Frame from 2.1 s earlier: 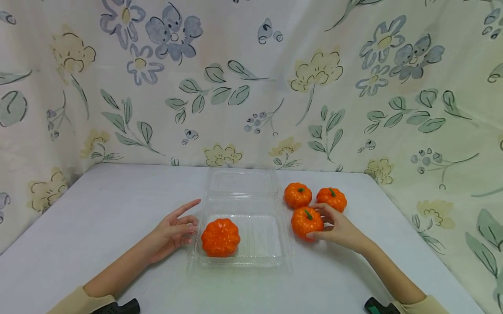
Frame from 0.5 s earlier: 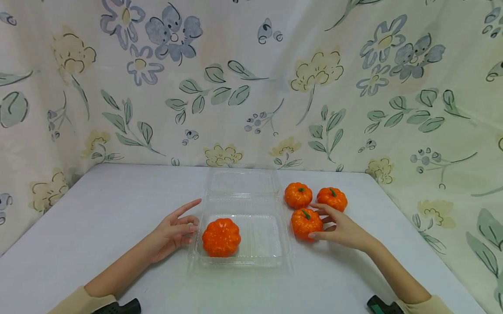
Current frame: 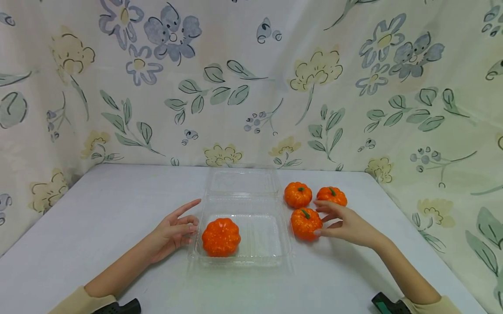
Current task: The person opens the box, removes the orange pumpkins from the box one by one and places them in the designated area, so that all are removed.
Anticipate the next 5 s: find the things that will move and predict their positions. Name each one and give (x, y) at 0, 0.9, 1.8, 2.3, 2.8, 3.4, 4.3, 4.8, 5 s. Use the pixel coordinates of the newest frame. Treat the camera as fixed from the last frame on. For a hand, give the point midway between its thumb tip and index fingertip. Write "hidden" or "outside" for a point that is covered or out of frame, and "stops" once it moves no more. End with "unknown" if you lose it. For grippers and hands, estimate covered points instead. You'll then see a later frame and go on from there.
right hand: (316, 218) (317, 205) (289, 197) (274, 196) (255, 198) (239, 210) (224, 229) stops

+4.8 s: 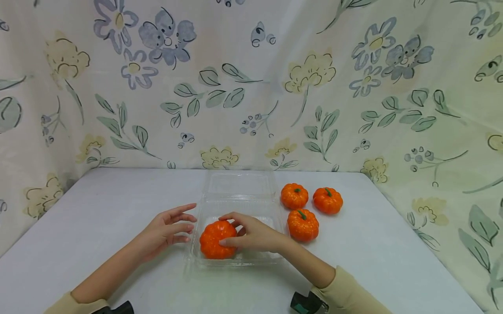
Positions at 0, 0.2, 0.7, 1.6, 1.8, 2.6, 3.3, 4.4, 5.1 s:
small orange pumpkin: (219, 240) (219, 240) (221, 241) (214, 245) (214, 245) (220, 238) (229, 232) (250, 228) (247, 236)
right hand: (219, 234) (219, 234) (221, 237) (220, 235) (218, 237) (219, 231) (228, 226) (251, 222) (252, 231)

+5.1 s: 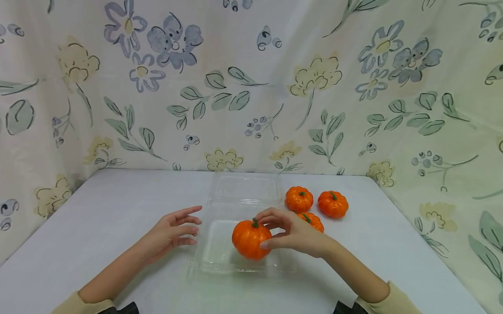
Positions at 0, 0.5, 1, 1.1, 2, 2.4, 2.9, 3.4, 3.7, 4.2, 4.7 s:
small orange pumpkin: (251, 239) (263, 236) (271, 234) (274, 233) (299, 226) (310, 225) (320, 224) (329, 220) (332, 218) (337, 216) (340, 217)
right hand: (257, 234) (269, 230) (280, 228) (283, 228) (306, 223) (316, 223) (328, 223) (337, 220) (339, 218) (345, 214) (347, 215)

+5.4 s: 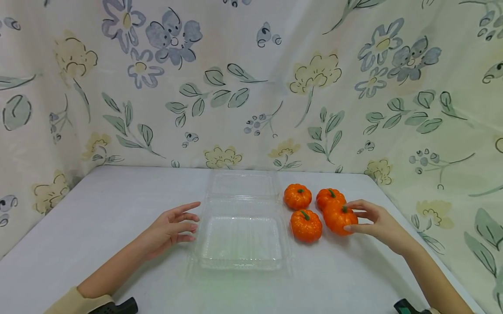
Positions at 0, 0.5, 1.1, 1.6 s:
small orange pumpkin: (340, 219) (341, 225) (340, 229) (340, 230)
right hand: (345, 217) (346, 223) (345, 227) (344, 229)

